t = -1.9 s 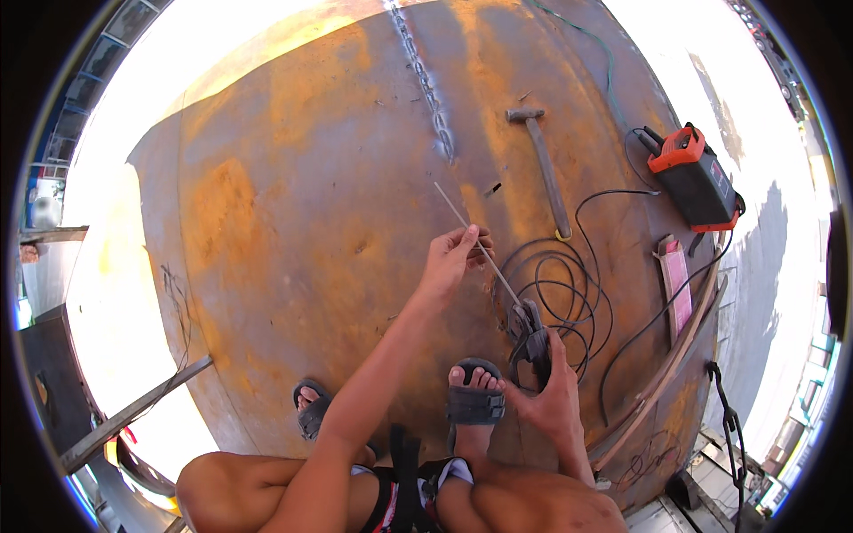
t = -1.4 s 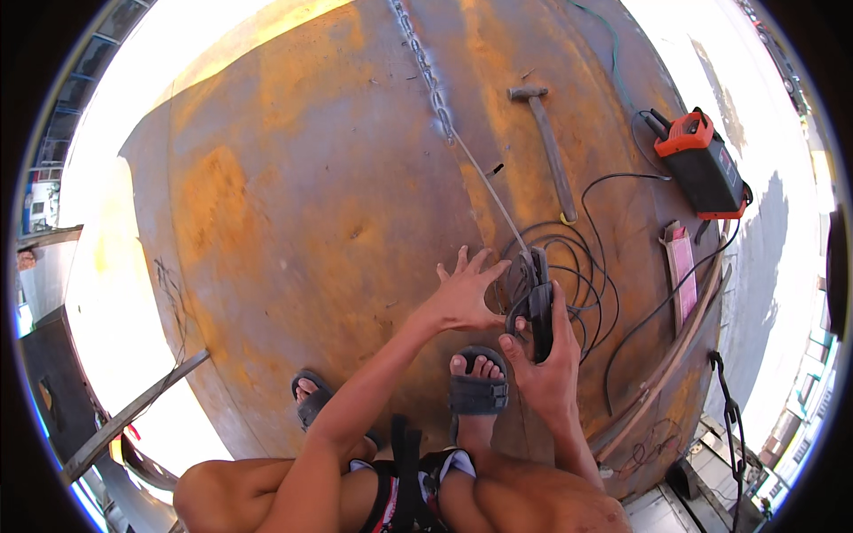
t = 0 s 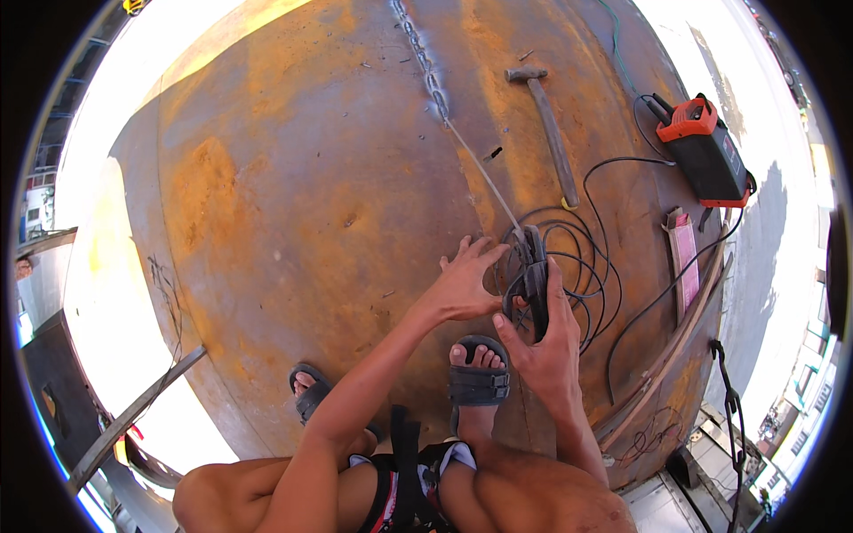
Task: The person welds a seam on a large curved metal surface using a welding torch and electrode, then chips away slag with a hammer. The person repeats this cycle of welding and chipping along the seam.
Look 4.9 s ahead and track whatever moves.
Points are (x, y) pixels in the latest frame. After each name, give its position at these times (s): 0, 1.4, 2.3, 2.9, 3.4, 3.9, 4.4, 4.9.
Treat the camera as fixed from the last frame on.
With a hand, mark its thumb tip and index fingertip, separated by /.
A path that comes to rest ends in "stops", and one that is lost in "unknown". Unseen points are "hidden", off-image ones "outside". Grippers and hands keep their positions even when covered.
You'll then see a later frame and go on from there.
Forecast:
black electrode holder: (536, 280) (533, 279) (537, 275) (541, 282) (538, 278) (539, 280) (553, 267) (549, 274)
welding electrode rod: (485, 177) (481, 174) (483, 169) (486, 174) (485, 173) (486, 175) (490, 159) (490, 168)
right hand: (497, 318)/(554, 256) (497, 320)/(554, 257) (497, 313)/(552, 261) (501, 320)/(555, 264) (500, 317)/(554, 262) (501, 319)/(555, 262) (527, 296)/(553, 260) (514, 306)/(556, 259)

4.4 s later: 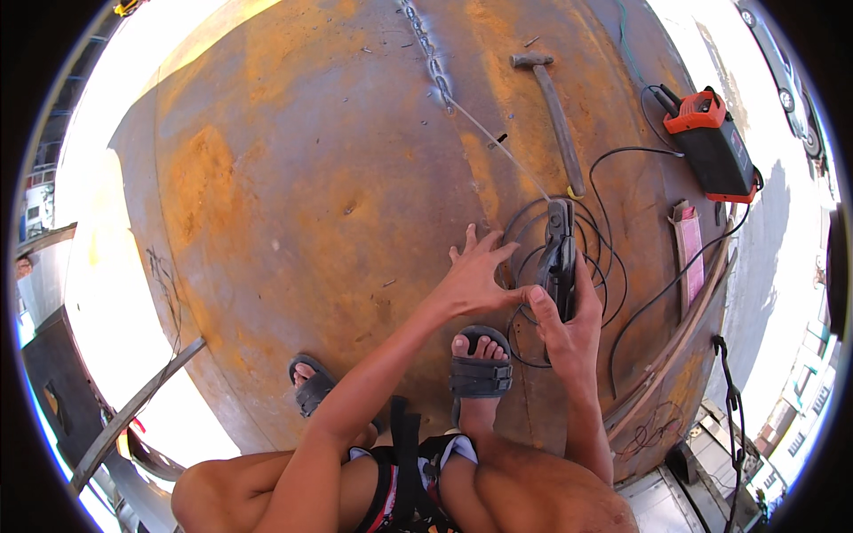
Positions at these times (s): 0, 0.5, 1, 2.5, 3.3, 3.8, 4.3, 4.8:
black electrode holder: (561, 257) (556, 264) (552, 264) (548, 278) (563, 261) (551, 270) stops
welding electrode rod: (497, 145) (497, 155) (493, 156) (490, 168) (497, 148) (494, 157) stops
right hand: (534, 287)/(560, 251) (520, 296)/(564, 249) (513, 303)/(564, 251) (510, 320)/(567, 259) (531, 296)/(581, 241) (511, 308)/(565, 252) stops

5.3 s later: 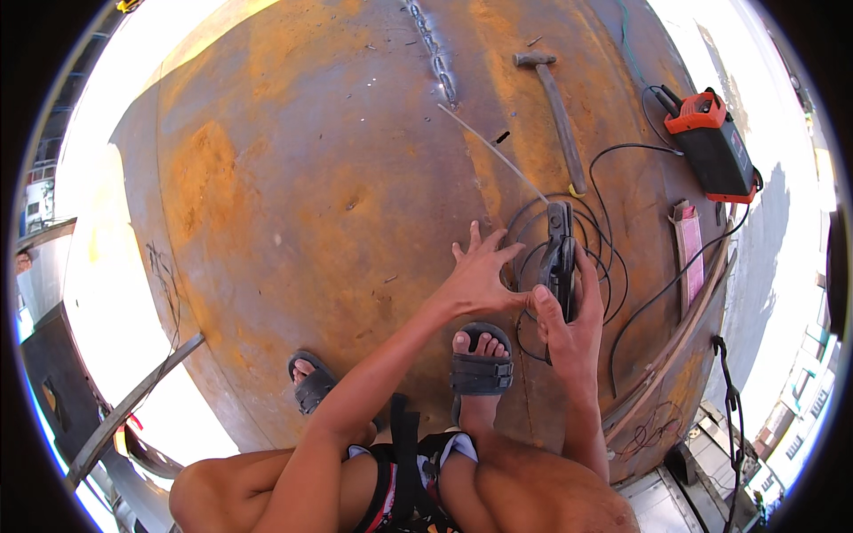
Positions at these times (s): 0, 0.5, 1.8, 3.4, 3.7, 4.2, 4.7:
right hand: (529, 290)/(572, 246) (514, 297)/(567, 243) (520, 296)/(569, 244) (511, 304)/(560, 261) stops

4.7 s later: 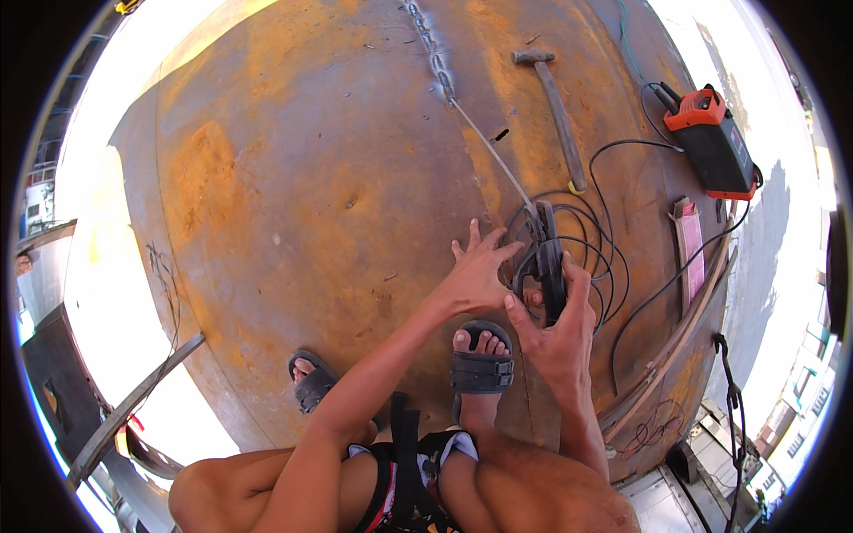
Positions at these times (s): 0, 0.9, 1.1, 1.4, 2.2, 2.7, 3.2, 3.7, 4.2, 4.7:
black electrode holder: (548, 260) (560, 257) (568, 256) (554, 259) (551, 258) (551, 260) (560, 258) (559, 256) stops
welding electrode rod: (493, 152) (507, 151) (509, 138) (497, 149) (493, 150) (493, 152) (499, 149) (502, 139) (493, 148) (495, 150)
right hand: (509, 300)/(558, 253) (545, 278)/(565, 260) (539, 282)/(568, 257) (517, 294)/(558, 258) (512, 295)/(557, 255) (511, 298)/(557, 257) (529, 286)/(565, 259) (522, 288)/(564, 256) (514, 292)/(558, 256) (514, 295)/(557, 258)

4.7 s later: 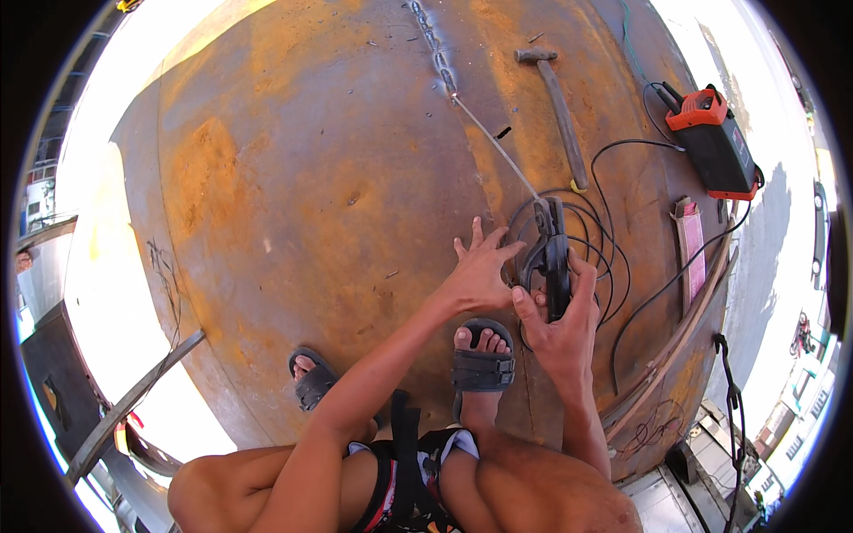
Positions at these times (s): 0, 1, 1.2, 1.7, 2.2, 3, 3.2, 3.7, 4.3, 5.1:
black electrode holder: (556, 257) (574, 267) (564, 251) (546, 258) stops
right hand: (517, 292)/(559, 256) (563, 272)/(574, 254) (533, 284)/(574, 247) (511, 296)/(559, 251) stops

